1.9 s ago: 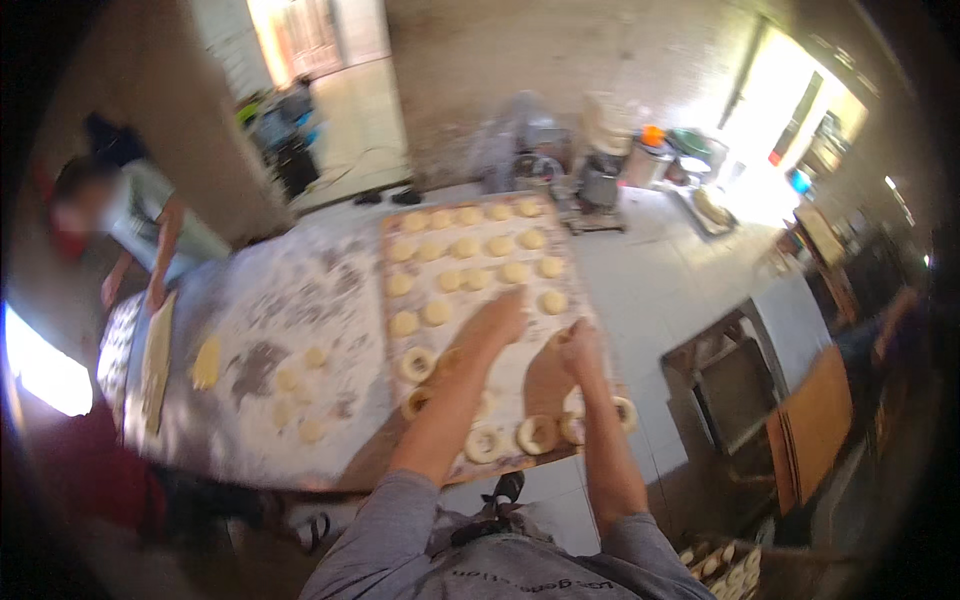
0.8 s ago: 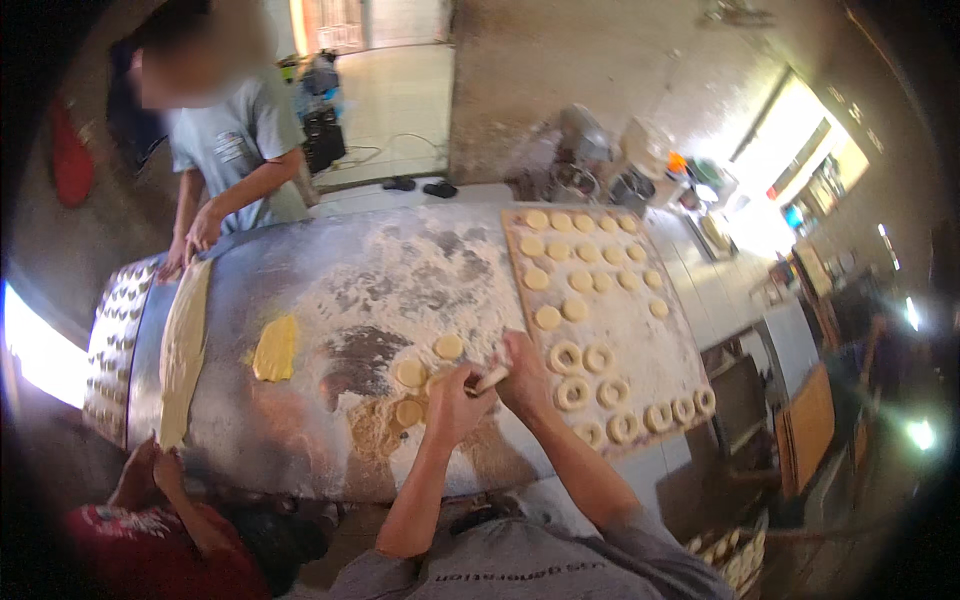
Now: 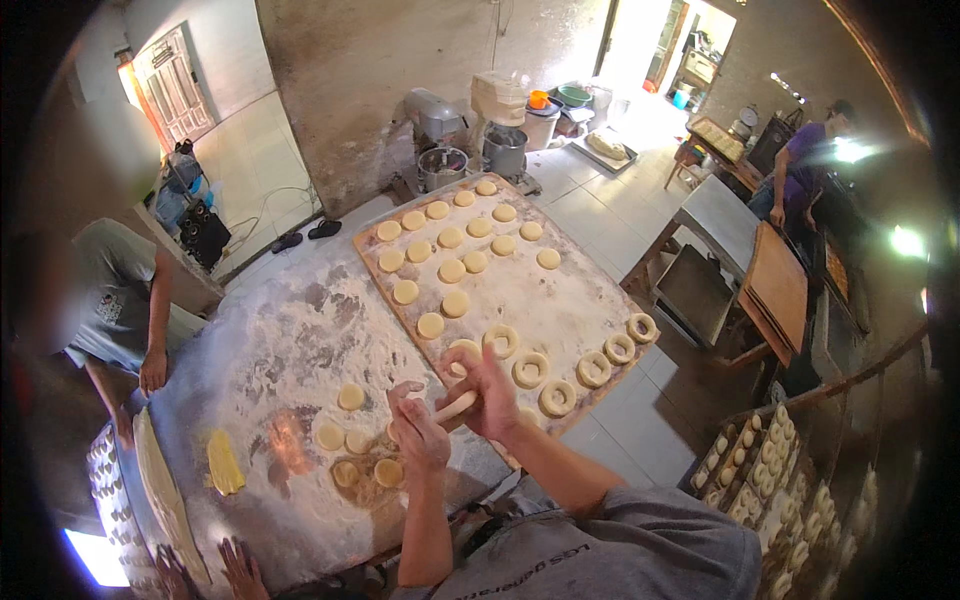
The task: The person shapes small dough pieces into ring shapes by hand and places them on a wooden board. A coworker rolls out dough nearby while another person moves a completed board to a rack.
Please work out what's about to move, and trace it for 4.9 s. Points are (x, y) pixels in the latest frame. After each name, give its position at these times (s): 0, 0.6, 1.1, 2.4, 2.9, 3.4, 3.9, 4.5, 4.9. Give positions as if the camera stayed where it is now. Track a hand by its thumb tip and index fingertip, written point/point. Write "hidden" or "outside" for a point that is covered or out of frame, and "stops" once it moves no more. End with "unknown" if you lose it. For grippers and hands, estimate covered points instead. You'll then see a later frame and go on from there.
pale dough piece: (456, 406) (543, 332) (570, 323) (559, 343) stops
pale dough piece: hidden (412, 417) (412, 417) (383, 443) (374, 441) (380, 433) (493, 346) (541, 297) (517, 314)
left hand: (415, 395)/(419, 384) (532, 317)/(531, 320) (555, 295)/(542, 293) (402, 454)/(395, 455) (389, 443)/(369, 426) (364, 426)/(367, 409) (456, 342)/(459, 330) (516, 269)/(493, 271) (515, 313)/(476, 290)
right hand: (464, 363)/(433, 364) (568, 309)/(527, 307) (564, 287)/(549, 278) (397, 432)/(392, 418) (379, 417)/(375, 383) (377, 417)/(361, 406) (499, 303)/(467, 300) (530, 264)/(518, 264) (522, 314)/(527, 271)

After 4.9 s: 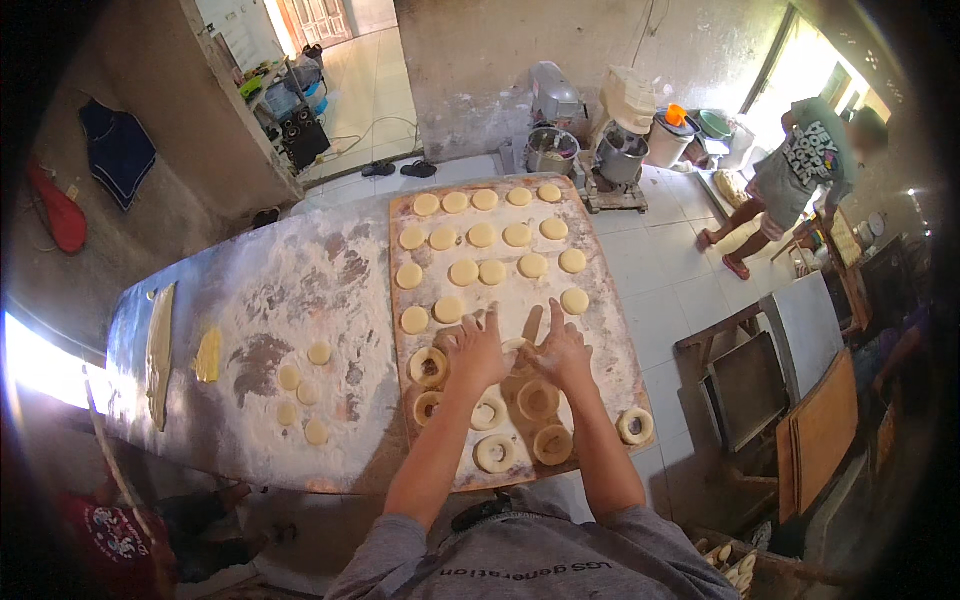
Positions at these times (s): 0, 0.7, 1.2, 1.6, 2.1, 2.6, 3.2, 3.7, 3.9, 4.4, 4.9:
pale dough piece: (317, 432) (309, 435) (278, 413) (273, 403) (366, 407) (557, 390) (612, 379) (585, 389) stops
pale dough piece: (309, 391) (309, 391) (309, 391) (309, 391) (309, 391) (309, 391) (309, 391) (309, 391) (309, 391) (302, 395) (270, 411)
left hand: (514, 346)/(487, 304) (310, 448)/(308, 445) (299, 423)/(298, 413) (299, 397)/(280, 382) (341, 378)/(357, 360) (527, 360)/(523, 336) (613, 351)/(591, 323) (574, 397)/(570, 344) (557, 397)/(540, 350) (313, 420)/(305, 412) (305, 421)/(300, 405)
right hand: (527, 349)/(557, 304) (325, 431)/(329, 411) (307, 413)/(311, 387) (309, 405)/(300, 381) (372, 375)/(371, 352) (574, 355)/(565, 326) (622, 345)/(620, 329) (584, 389)/(621, 339) (583, 386)/(618, 334) (317, 388)/(328, 375) (313, 396)/(323, 376)

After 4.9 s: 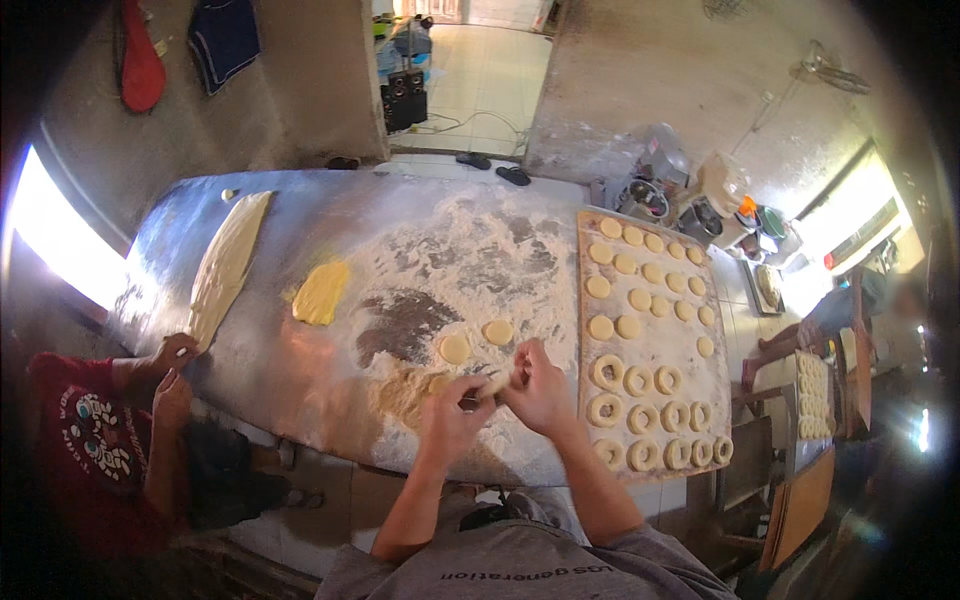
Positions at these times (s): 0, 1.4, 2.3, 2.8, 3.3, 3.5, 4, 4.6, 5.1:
pale dough piece: (492, 385) (751, 415) (723, 413) stops
pale dough piece: (705, 346) (705, 346) (705, 346) (702, 346) (542, 346) (529, 339) (521, 356) (542, 360) (635, 383)
pale dough piece: (684, 310) (684, 310) (684, 310) (679, 308) (518, 391) (499, 380) hidden hidden (510, 389)
left hand: (498, 400)/(487, 381) (722, 388)/(715, 375) (711, 415)/(710, 377) (679, 312)/(666, 297) (518, 387)/(513, 370) (498, 370)/(488, 354) (519, 368)/(514, 354) (523, 357)/(528, 349) (596, 356)/(598, 352)
right hand: (496, 375)/(513, 356) (747, 408)/(733, 381) (706, 416)/(734, 396) (694, 343)/(699, 342) (548, 345)/(553, 328) (538, 338)/(546, 322) (520, 347)/(536, 321) (583, 350)/(556, 337) (647, 357)/(626, 337)

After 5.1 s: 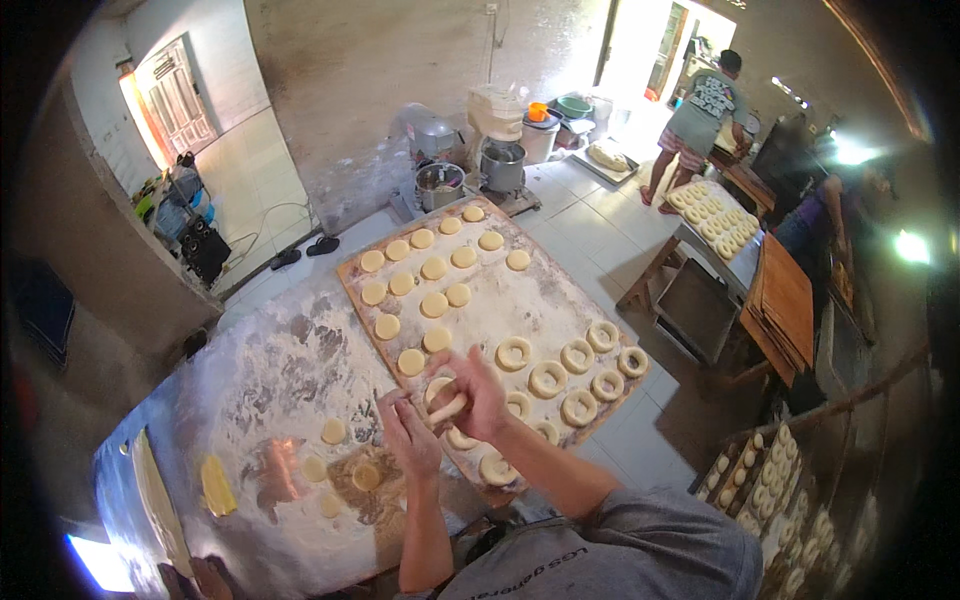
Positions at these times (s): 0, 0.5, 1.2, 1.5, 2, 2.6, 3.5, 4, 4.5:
pale dough piece: (447, 408) (555, 324) (544, 328) stops
pale dough piece: (366, 475) (366, 475) (366, 475) (366, 475) (360, 485) (341, 482) (452, 407) (567, 313) (576, 291)
left hand: (405, 404)/(407, 397) (531, 319)/(524, 320) (535, 343)/(513, 310) (536, 350)/(502, 322) (385, 499)/(378, 496) (367, 490)/(347, 476) (430, 399)/(439, 391) (558, 303)/(544, 299) (571, 275)/(555, 274)
right hand: (440, 378)/(413, 371) (575, 290)/(527, 297) (544, 339)/(546, 294) (540, 329)/(539, 288) (370, 475)/(354, 463) (343, 458)/(330, 432) (445, 391)/(431, 374) (575, 297)/(541, 302) (581, 268)/(561, 271)

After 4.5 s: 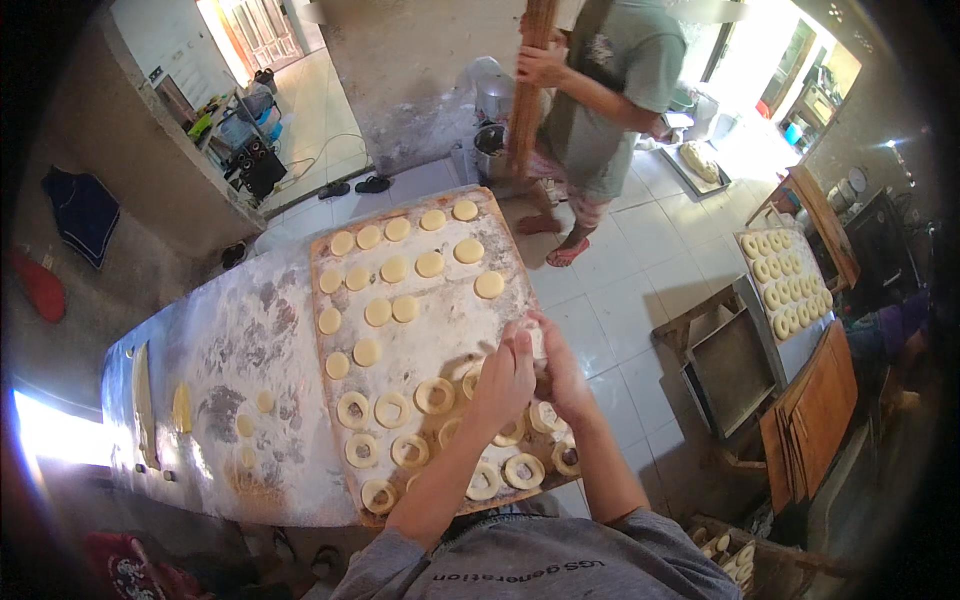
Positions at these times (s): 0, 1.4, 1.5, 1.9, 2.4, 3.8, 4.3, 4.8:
pale dough piece: (489, 283) (319, 387) (302, 389) (288, 396) (266, 417) (419, 338) (422, 349) (422, 349)
pale dough piece: (405, 307) (308, 434) (280, 433) hidden hidden (270, 438) stops
left hand: (529, 336)/(523, 321) (316, 430)/(306, 422) (299, 440)/(290, 429) (284, 408)/(287, 404) (265, 419)/(249, 404) (409, 332)/(405, 319) (407, 311)/(372, 301) (387, 347)/(363, 331)
right hand: (550, 328)/(541, 314) (327, 385)/(321, 369) (303, 389)/(300, 375) (298, 395)/(297, 379) (269, 426)/(259, 396) (411, 338)/(407, 307) (435, 300)/(462, 266) (419, 314)/(428, 293)

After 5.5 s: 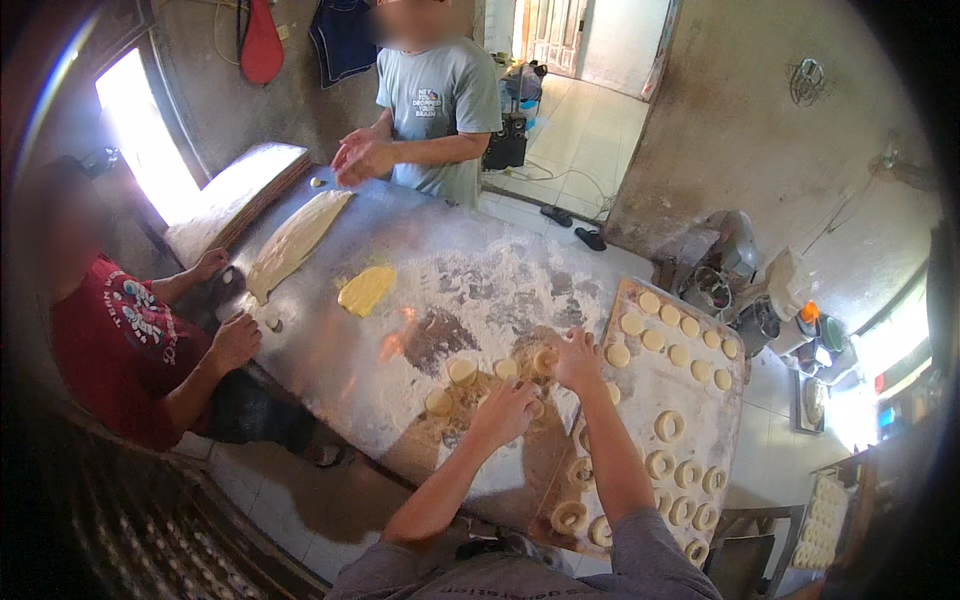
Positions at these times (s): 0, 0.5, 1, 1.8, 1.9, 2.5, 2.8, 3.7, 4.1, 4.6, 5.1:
pale dough piece: (546, 361) (539, 376) (531, 382) (607, 424) (607, 409) (647, 407) (642, 416) stops
pale dough piece: (608, 394) (608, 394) (608, 394) (608, 394) (608, 394) (608, 394) (585, 392) (521, 386) (481, 355) hidden hidden
pale dough piece: (618, 354) (618, 354) (618, 354) (618, 354) (618, 354) (618, 354) (618, 354) (560, 357) (534, 364) (513, 365) (528, 389)
left hand: (533, 400)/(531, 379) (537, 389)/(534, 382) (523, 381)/(517, 354) (595, 387)/(598, 386) (618, 395)/(618, 396) (665, 389)/(651, 382) (636, 379)/(616, 346) (528, 388)/(519, 373) (494, 358)/(487, 341) (513, 371)/(516, 360) (519, 368)/(522, 356)
right hand: (548, 360)/(552, 345) (541, 390)/(549, 364) (563, 378)/(552, 353) (662, 411)/(641, 377) (627, 400)/(615, 380) (677, 391)/(661, 376) (666, 386)/(700, 357) (558, 350)/(561, 338) (540, 366)/(547, 351) (521, 363)/(541, 330) (562, 365)/(545, 352)

